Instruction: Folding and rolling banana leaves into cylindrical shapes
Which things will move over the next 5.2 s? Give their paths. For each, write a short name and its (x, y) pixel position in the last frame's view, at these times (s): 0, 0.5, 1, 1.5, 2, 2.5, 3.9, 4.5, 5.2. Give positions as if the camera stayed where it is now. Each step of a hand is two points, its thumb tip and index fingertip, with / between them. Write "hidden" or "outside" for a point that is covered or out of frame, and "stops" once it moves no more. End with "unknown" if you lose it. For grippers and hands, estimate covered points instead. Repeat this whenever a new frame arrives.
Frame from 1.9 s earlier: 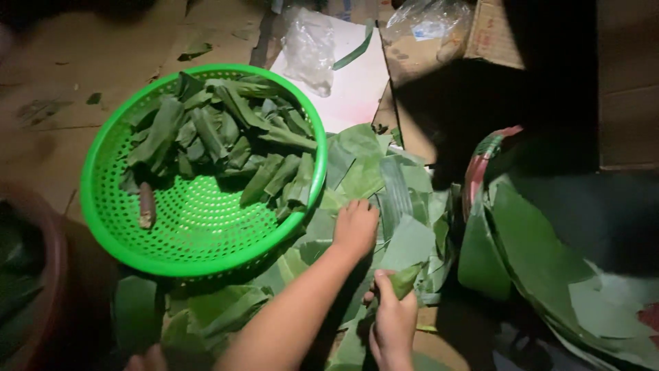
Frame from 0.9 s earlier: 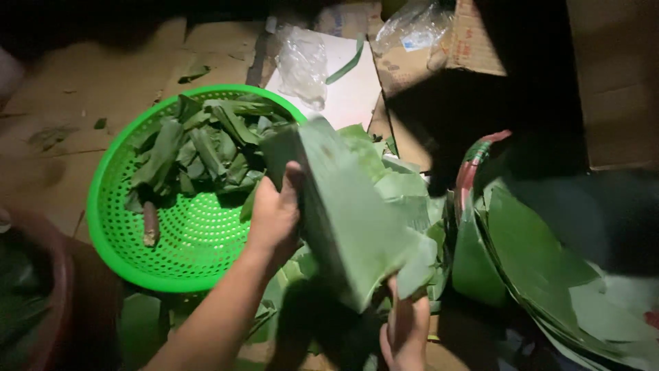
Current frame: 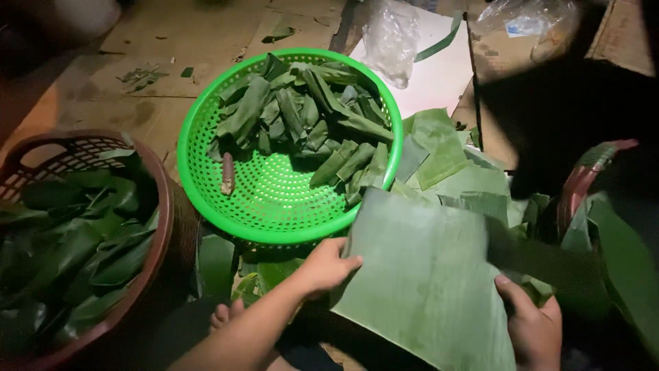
small leaf-wrapped bundle: (535, 289) (417, 278) hidden hidden hidden hidden hidden hidden hidden
large banana leaf wrapper: (427, 278) (397, 271) (397, 274) (395, 259) (391, 253) (375, 295) (324, 243) (345, 252) (363, 273)
left hand: (361, 260)/(364, 255) (378, 270)/(382, 274) (390, 284)/(383, 272) (359, 261)/(363, 229) (362, 247)/(362, 220) (375, 313)/(401, 303) (346, 235)/(350, 249) (343, 228)/(355, 242) (374, 269)/(373, 244)
right hand: (501, 279)/(516, 284) (418, 291)/(417, 280) (406, 287)/(396, 280) (412, 291)/(418, 292) (403, 292)/(403, 292) (356, 334)/(362, 305) (359, 295)/(365, 288) (372, 301)/(366, 295) (365, 301)/(369, 260)

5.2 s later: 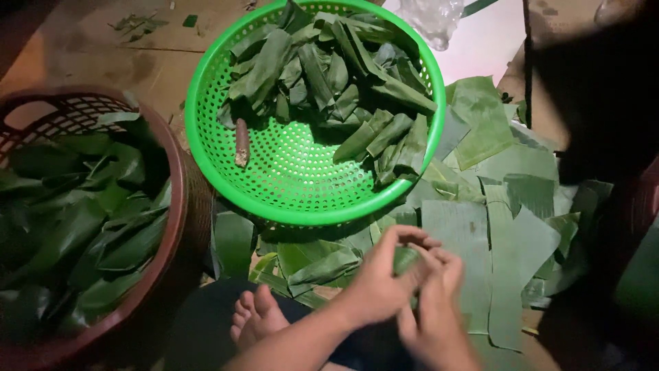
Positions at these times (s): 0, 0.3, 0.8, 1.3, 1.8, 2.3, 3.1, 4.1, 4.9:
large banana leaf wrapper: (408, 266) (380, 267) (388, 267) (431, 295) (405, 265) (165, 204) (108, 211) hidden hidden
rectangular pale banana leaf piece: (457, 247) (457, 247) (457, 247) (457, 247) (457, 247) (457, 247) (457, 247) (474, 233) (439, 252)
left hand: (431, 267)/(424, 235) (361, 206)/(367, 222) (358, 206)/(376, 223) (418, 244)/(429, 273) (392, 234)/(399, 231) (177, 206)/(151, 170) (119, 227)/(82, 203) (465, 211)/(448, 228) (447, 255)/(416, 231)
right hand: (406, 294)/(412, 250) (397, 288)/(405, 290) (401, 289)/(387, 296) (408, 305)/(411, 257) (414, 279)/(394, 311) (406, 273)/(394, 297) (512, 273)/(505, 279) (512, 237)/(480, 230) (460, 255)/(447, 243)

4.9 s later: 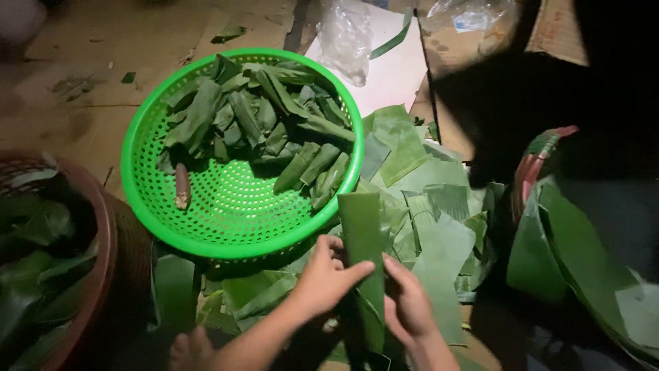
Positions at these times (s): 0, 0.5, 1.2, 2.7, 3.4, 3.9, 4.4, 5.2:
rectangular pale banana leaf piece: (364, 263) (280, 217) (287, 225) (328, 239) (273, 224) (294, 242) (329, 238) (305, 215)
small light green leaf roll: hidden (286, 232) (296, 234) (340, 237) hidden hidden (331, 260) (324, 254)
broad banana leaf wrapper: hidden hidden (459, 244) (396, 280) (340, 237) (375, 300) (477, 241) (372, 274)
dark green banana leaf piece: hidden hidden hidden (439, 243) (386, 274) stops
left hand: (370, 265)/(345, 247) (279, 206)/(285, 204) (291, 207)/(297, 208) (349, 250)/(360, 249) (292, 240)/(332, 237) (336, 262)/(360, 275) (345, 248)/(347, 243) (337, 238)/(342, 233)
right hand: (384, 263)/(373, 254) (374, 281)/(374, 264) (475, 245)/(448, 237) (455, 262)/(453, 257) (432, 256)/(454, 230) (386, 281)/(367, 288) (476, 259)/(471, 250) (406, 289)/(416, 266)

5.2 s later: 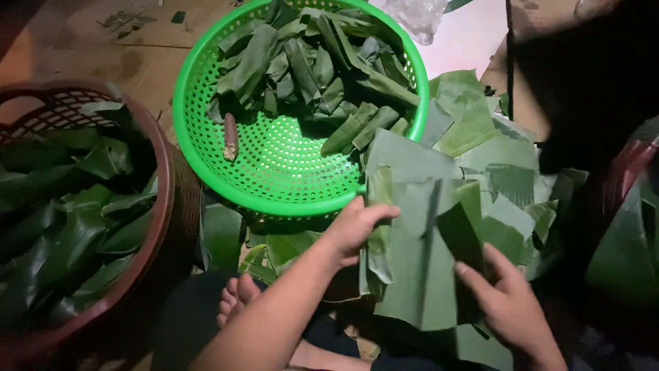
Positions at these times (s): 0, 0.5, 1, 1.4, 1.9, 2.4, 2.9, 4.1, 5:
rectangular pale banana leaf piece: (407, 180) (417, 162) (407, 196) (411, 208) stops
small light green leaf roll: (380, 225) (380, 235) (381, 244) (381, 251) hidden hidden hidden hidden hidden
broad banana leaf wrapper: (427, 253) (379, 269) (443, 271) (604, 306) (449, 277) (439, 277) (423, 256) (404, 232) (393, 223)
left hand: (397, 210)/(401, 206) (401, 213)/(398, 218) (403, 232)/(391, 242) (382, 232)/(371, 227) (424, 256)/(446, 252) (420, 275)/(441, 264) (419, 265)/(441, 255) (435, 250)/(430, 251) (422, 238)/(422, 244)
right hand: (463, 272)/(474, 250) (417, 276)/(396, 270) (468, 251)/(444, 239) (306, 277)/(302, 288) (462, 326)/(467, 293) (436, 306)/(426, 282) (407, 289)/(404, 269) (389, 293)/(416, 245) (387, 282)/(390, 253)

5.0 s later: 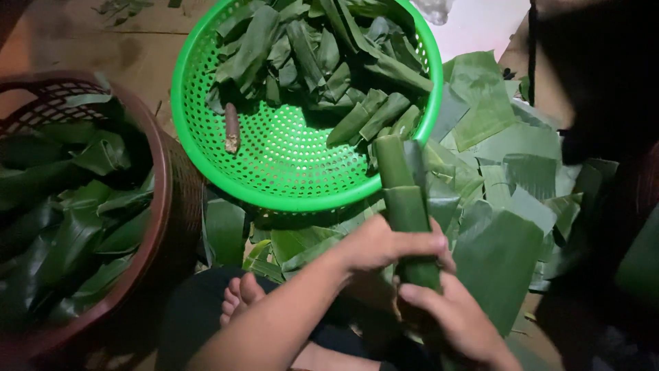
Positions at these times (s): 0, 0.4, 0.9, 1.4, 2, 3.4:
broad banana leaf wrapper: (409, 222) (388, 208) (366, 188) (377, 198) (390, 204) (404, 241)
left hand: (443, 240)/(442, 246) (418, 208)/(420, 216) (401, 190)/(403, 204) (406, 193)/(413, 206) (417, 196)/(419, 212) (380, 179)/(393, 192)
right hand: (403, 284)/(404, 252) (418, 262)/(417, 261) (400, 269)/(409, 250) (415, 262)/(424, 259) (403, 260)/(391, 252) (411, 273)/(414, 267)

